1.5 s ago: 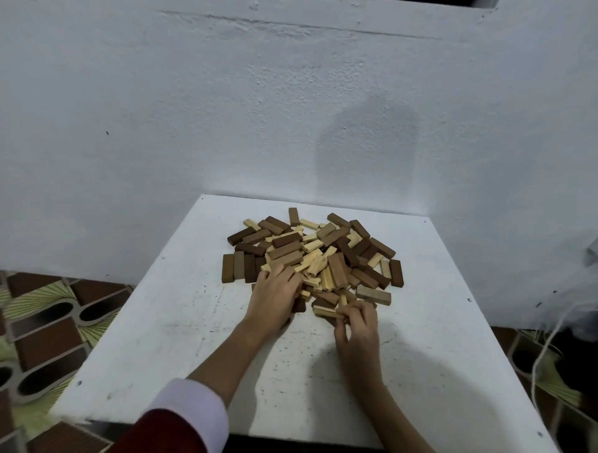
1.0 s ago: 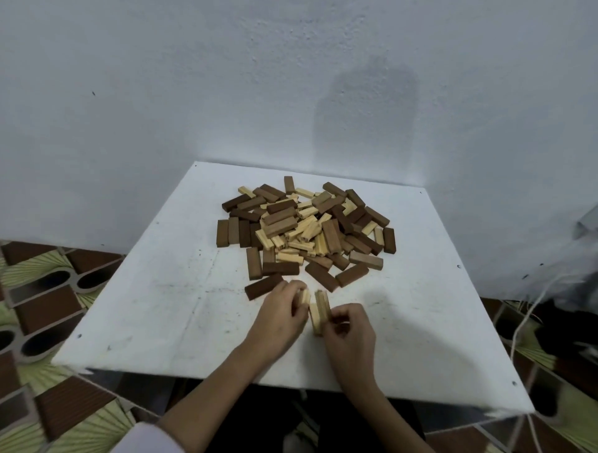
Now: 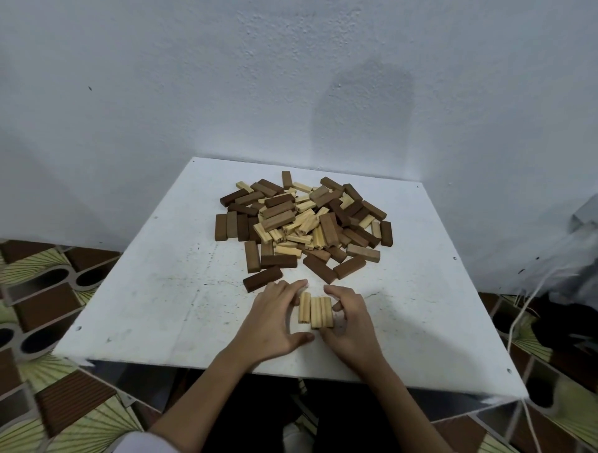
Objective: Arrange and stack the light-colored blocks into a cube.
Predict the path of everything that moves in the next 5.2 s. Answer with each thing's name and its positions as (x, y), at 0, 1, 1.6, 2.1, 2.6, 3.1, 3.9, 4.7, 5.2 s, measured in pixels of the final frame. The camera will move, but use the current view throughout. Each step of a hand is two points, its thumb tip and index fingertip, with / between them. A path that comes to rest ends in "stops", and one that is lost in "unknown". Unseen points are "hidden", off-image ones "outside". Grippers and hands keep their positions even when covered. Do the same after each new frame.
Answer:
set of three light wooden blocks: hidden hidden hidden hidden hidden hidden hidden (272, 276) (266, 304)
left hand: (318, 333)/(309, 276) (314, 332)/(314, 276) (316, 334)/(314, 276) (318, 334)/(314, 274) (315, 315)/(304, 268) (271, 244)/(262, 217) (272, 244)/(259, 206) (279, 293)/(275, 247) (267, 319)/(267, 286)
right hand: (321, 324)/(322, 286) (308, 329)/(316, 285) (307, 330)/(316, 284) (307, 331)/(315, 285) (314, 322)/(319, 286) (313, 227)/(290, 207) (296, 230)/(298, 213) (273, 268)/(275, 274) (269, 279)/(270, 276)

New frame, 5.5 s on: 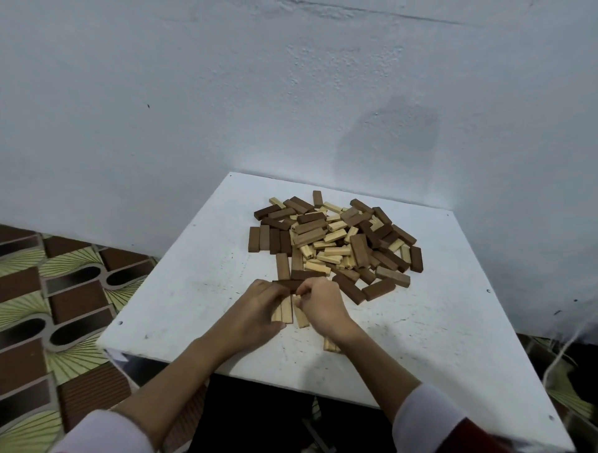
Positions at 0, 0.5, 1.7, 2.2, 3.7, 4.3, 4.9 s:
set of three light wooden blocks: (289, 310) (284, 313) (276, 314) (275, 314) (275, 313) (315, 310) (342, 335)
left hand: (286, 323)/(289, 290) (286, 327)/(284, 284) (271, 325)/(281, 283) (272, 325)/(273, 282) (274, 327)/(273, 283) (319, 329)/(315, 276) (342, 352)/(345, 301)
right hand: (297, 294)/(296, 291) (305, 299)/(293, 291) (302, 313)/(281, 285) (305, 326)/(289, 290) (303, 326)/(288, 299) (322, 327)/(325, 281) (345, 350)/(350, 302)

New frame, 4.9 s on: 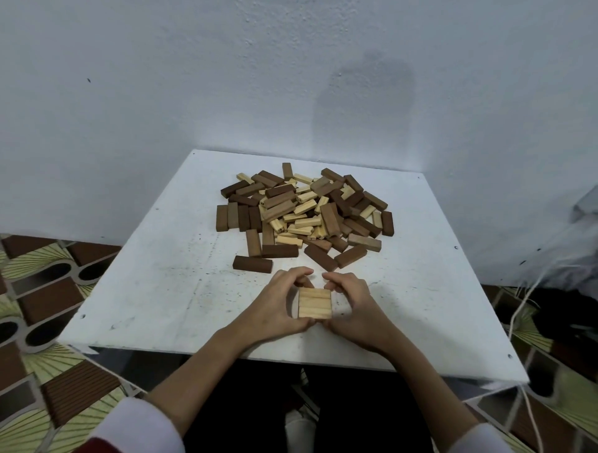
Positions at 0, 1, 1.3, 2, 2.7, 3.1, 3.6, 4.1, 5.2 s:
left hand: (315, 320)/(316, 270) (317, 321)/(311, 265) (319, 319)/(302, 270) (315, 320)/(297, 271) (314, 320)/(296, 271) (311, 319)/(296, 273) (311, 319)/(297, 271) (315, 317)/(295, 272) (280, 234)/(279, 221)
right hand: (319, 317)/(321, 271) (315, 320)/(323, 268) (308, 322)/(333, 274) (322, 318)/(333, 276) (327, 320)/(334, 276) (327, 320)/(333, 277) (328, 319)/(333, 278) (326, 314)/(332, 277) (309, 225)/(305, 214)

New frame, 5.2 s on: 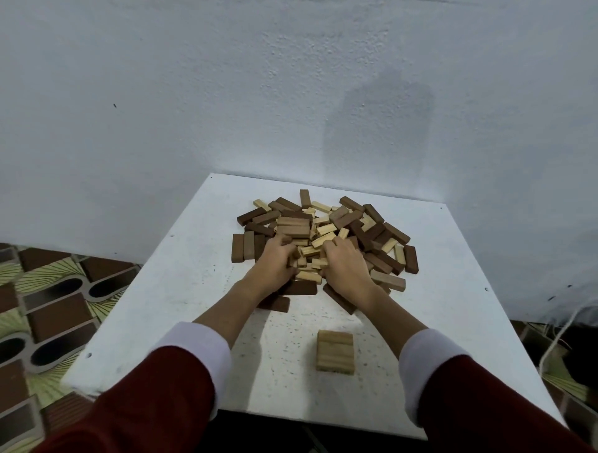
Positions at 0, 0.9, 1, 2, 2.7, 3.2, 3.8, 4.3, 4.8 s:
set of three light wooden blocks: hidden (256, 335) (255, 334) (260, 330) (258, 334) (258, 333) (336, 343) (336, 349) (337, 348)
left hand: (297, 267)/(296, 253) (262, 359)/(260, 319) (257, 357)/(262, 318) (257, 346)/(262, 318) (255, 350)/(261, 294) (259, 354)/(261, 295) (338, 362)/(340, 297) (339, 373)/(334, 305) (339, 368)/(333, 304)
right hand: (329, 260)/(325, 248) (256, 329)/(271, 322) (251, 327)/(271, 315) (268, 341)/(273, 304) (261, 352)/(271, 303) (259, 347)/(261, 293) (339, 359)/(337, 302) (336, 371)/(347, 306) (335, 369)/(345, 306)

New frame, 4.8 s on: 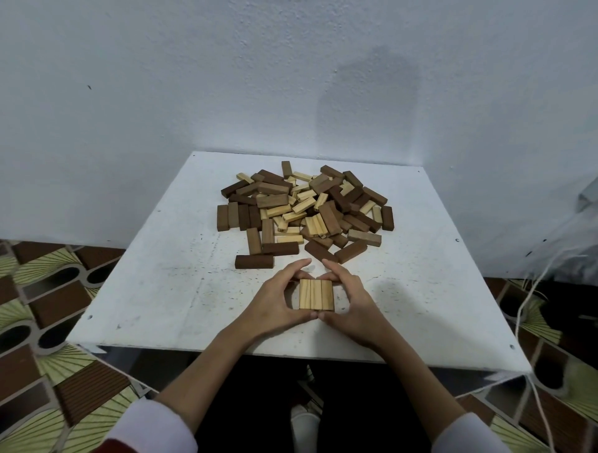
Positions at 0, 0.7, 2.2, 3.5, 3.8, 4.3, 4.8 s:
set of three light wooden blocks: hidden hidden hidden hidden hidden (305, 221) (241, 277)
left hand: (318, 312)/(311, 258) (329, 323)/(301, 257) (326, 319)/(296, 261) (290, 231)/(290, 232) (293, 236)/(291, 232) (293, 217)/(292, 213) (245, 293)/(243, 264)
right hand: (316, 314)/(322, 259) (319, 311)/(341, 259) (326, 309)/(335, 264) (322, 229)/(320, 220) (326, 226)/(319, 208) (314, 222)/(315, 213) (249, 277)/(246, 271)

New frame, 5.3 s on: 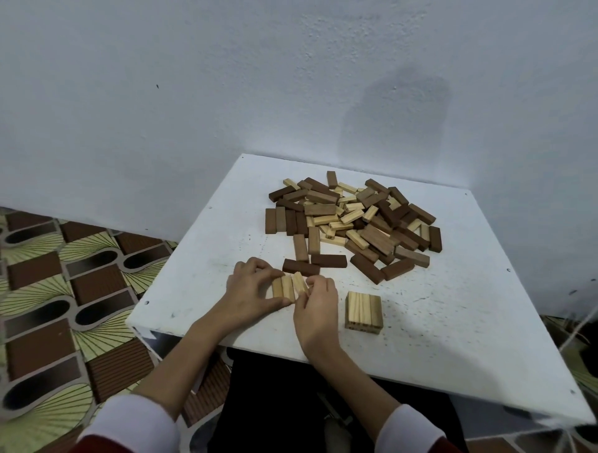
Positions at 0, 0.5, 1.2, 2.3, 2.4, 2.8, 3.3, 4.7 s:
set of three light wooden blocks: (290, 287) (289, 289) (288, 295) (289, 293) (290, 293) (290, 293) (289, 279) (370, 308)
left hand: (294, 300)/(287, 274) (274, 293)/(283, 269) (293, 310)/(289, 278) (296, 306)/(288, 277) (296, 306)/(288, 277) (295, 307)/(288, 278) (294, 295)/(289, 266) (374, 333)/(370, 272)
right hand: (302, 289)/(305, 277) (307, 287)/(306, 279) (318, 300)/(310, 277) (313, 301)/(304, 280) (313, 301)/(304, 280) (314, 301)/(304, 281) (297, 291)/(296, 257) (371, 329)/(377, 276)

